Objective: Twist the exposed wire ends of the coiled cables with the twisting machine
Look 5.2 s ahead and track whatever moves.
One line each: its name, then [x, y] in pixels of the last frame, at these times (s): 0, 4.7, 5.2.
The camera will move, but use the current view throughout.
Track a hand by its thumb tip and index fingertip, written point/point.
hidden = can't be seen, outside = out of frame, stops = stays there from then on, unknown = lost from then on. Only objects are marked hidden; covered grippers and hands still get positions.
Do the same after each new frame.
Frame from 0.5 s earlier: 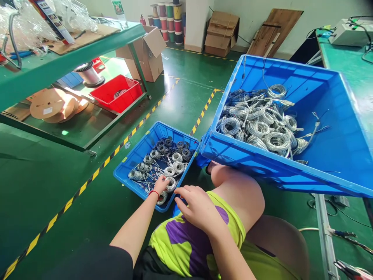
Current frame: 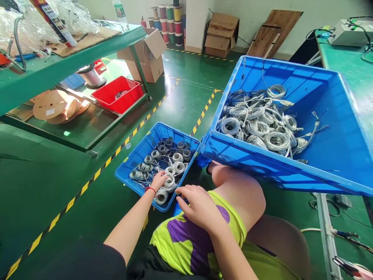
left hand: [170, 175]/[169, 174] [253, 117]/[249, 110] outside/[336, 8]

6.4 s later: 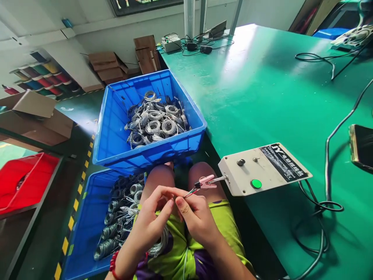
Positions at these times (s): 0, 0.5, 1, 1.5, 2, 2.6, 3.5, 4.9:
coiled silver cable with USB plug: [159, 241] [174, 221] [187, 224] [188, 221] [184, 216] [179, 217] [184, 219] [184, 212]
left hand: [174, 200]/[176, 201] [190, 207]/[194, 212] [188, 213]/[200, 210] [191, 203]/[197, 212] [196, 204]/[199, 206] [189, 205]/[190, 209] [192, 213]/[194, 217] [181, 211]/[184, 216]
right hand: [175, 199]/[164, 191] [191, 211]/[175, 191] [192, 208]/[183, 204] [195, 200]/[191, 204] [193, 201]/[190, 200] [191, 198]/[186, 199] [204, 197]/[199, 212] [197, 204]/[193, 200]

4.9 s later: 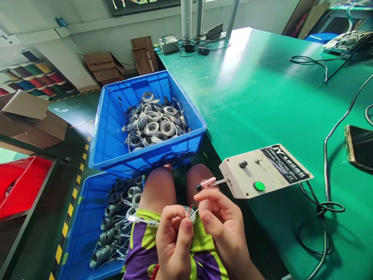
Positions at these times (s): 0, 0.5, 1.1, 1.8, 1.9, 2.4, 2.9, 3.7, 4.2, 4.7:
left hand: [183, 216]/[186, 221] [183, 218]/[188, 222] [192, 223]/[193, 223] [189, 224]/[190, 224] [188, 223]/[190, 223] [181, 220]/[187, 221] [185, 213]/[191, 212] [184, 211]/[189, 209] [186, 209]/[190, 210] [189, 209]/[190, 209]
right hand: [200, 209]/[195, 204] [209, 203]/[204, 205] [195, 209]/[189, 209] [194, 212]/[191, 214] [195, 210]/[189, 213] [202, 207]/[189, 208] [190, 207]/[186, 209] [193, 204]/[192, 209] [192, 205]/[189, 204] [186, 206]/[189, 207]

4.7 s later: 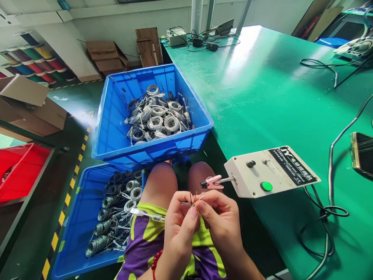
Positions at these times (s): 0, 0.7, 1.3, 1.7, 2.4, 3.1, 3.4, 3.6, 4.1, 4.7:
left hand: [194, 205]/[193, 205] [194, 202]/[192, 202] [192, 184]/[193, 186] [193, 184]/[192, 189] [196, 186]/[195, 191] [196, 187]/[195, 191] [196, 187]/[195, 189] [196, 186]/[193, 190] [188, 189]/[187, 192] [201, 209]/[199, 213]
right hand: [191, 202]/[194, 203] [195, 200]/[194, 201] [218, 184]/[209, 171] [221, 184]/[214, 178] [223, 184]/[217, 183] [224, 184]/[213, 180] [222, 223]/[208, 207] [259, 215]/[263, 198] [235, 215]/[228, 204] [203, 206]/[201, 209]

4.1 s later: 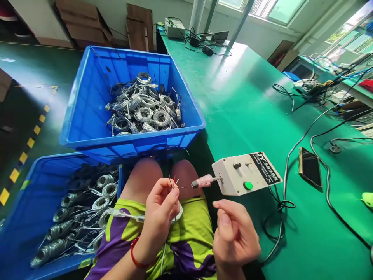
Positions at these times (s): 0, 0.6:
left hand: [179, 186]/[176, 189] [191, 206]/[188, 210]
right hand: [220, 210]/[215, 201] [192, 202]/[189, 206]

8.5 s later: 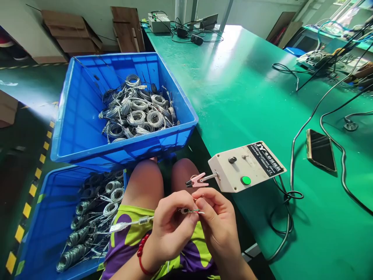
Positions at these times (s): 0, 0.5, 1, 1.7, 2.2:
coiled silver cable with USB plug: [182, 215] [181, 212] [169, 203] [169, 199] [171, 198]
left hand: [195, 211]/[196, 215] [191, 208]/[193, 210] [178, 196]/[178, 198] [182, 184]/[180, 191] [184, 183]/[183, 190]
right hand: [196, 200]/[192, 198] [195, 194]/[189, 193] [206, 179]/[194, 177] [207, 180]/[200, 175] [206, 180]/[201, 175]

